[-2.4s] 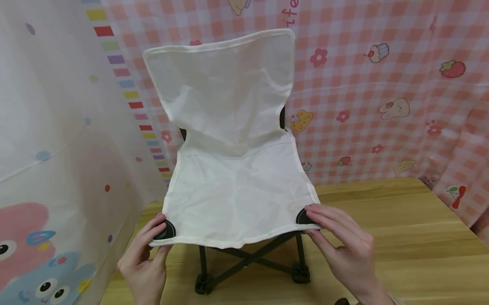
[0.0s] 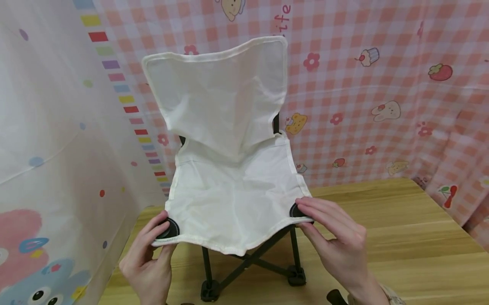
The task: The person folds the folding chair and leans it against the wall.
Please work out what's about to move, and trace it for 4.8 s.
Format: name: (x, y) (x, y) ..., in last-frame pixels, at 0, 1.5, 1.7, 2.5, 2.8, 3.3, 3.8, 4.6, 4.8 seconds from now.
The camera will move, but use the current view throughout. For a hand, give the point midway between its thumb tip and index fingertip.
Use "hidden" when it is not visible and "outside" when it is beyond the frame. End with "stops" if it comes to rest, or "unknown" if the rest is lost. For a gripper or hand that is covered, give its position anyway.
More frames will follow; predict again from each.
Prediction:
left hand: (175, 223) (181, 219) (182, 219) (184, 217) (185, 217) stops
right hand: (294, 212) (291, 210) (290, 210) (289, 208) (289, 209) (289, 208) stops

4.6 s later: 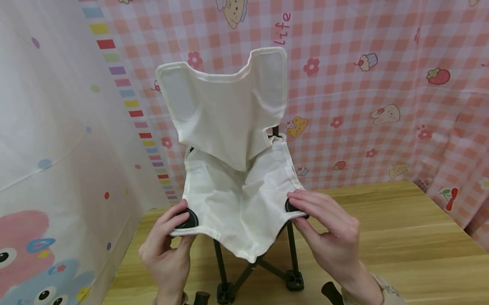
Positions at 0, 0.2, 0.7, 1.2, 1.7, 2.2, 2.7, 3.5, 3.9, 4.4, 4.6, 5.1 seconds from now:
right hand: (288, 206) (287, 206) (286, 205) (284, 205) (282, 204) (281, 204) (278, 203) (276, 202) (275, 202) (273, 200) stops

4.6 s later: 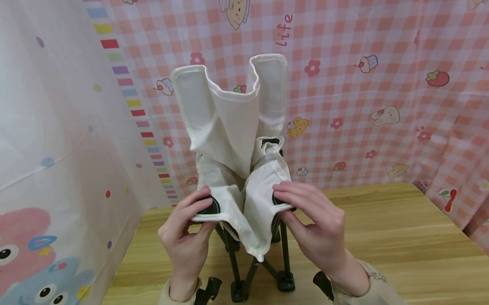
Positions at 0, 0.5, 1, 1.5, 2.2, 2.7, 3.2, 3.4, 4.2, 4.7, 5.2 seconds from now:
left hand: (216, 203) (217, 201) (220, 200) (224, 198) (228, 195) (231, 194) (234, 191) (235, 191) (238, 190) (236, 189) (220, 189)
right hand: (274, 199) (273, 198) (271, 197) (269, 196) (266, 195) (264, 195) (261, 193) (260, 192) (258, 190) (259, 190) (270, 190)

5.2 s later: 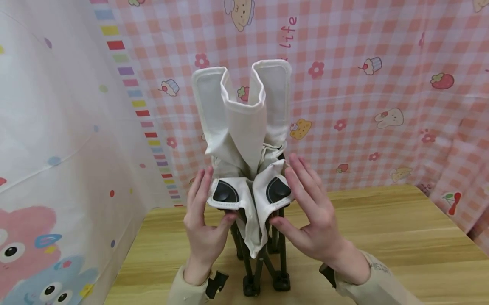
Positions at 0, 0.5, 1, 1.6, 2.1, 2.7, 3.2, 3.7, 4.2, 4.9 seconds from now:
left hand: (223, 190) (216, 203) (221, 222) (230, 245) (244, 272) (248, 286) (248, 289) (248, 289) (248, 289) (247, 282)
right hand: (273, 192) (293, 198) (301, 215) (294, 241) (286, 268) (282, 282) (281, 285) (283, 282) (283, 283) (282, 278)

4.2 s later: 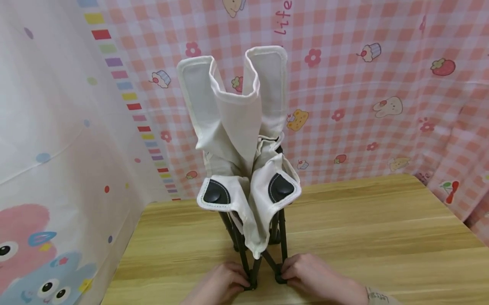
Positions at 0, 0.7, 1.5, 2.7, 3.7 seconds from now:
white folding chair: (245, 165) (245, 161) (243, 153) (243, 145) hidden
left hand: (246, 282) (245, 275) (245, 264) (244, 249) unknown
right hand: (281, 275) (280, 270) (277, 258) (275, 245) unknown

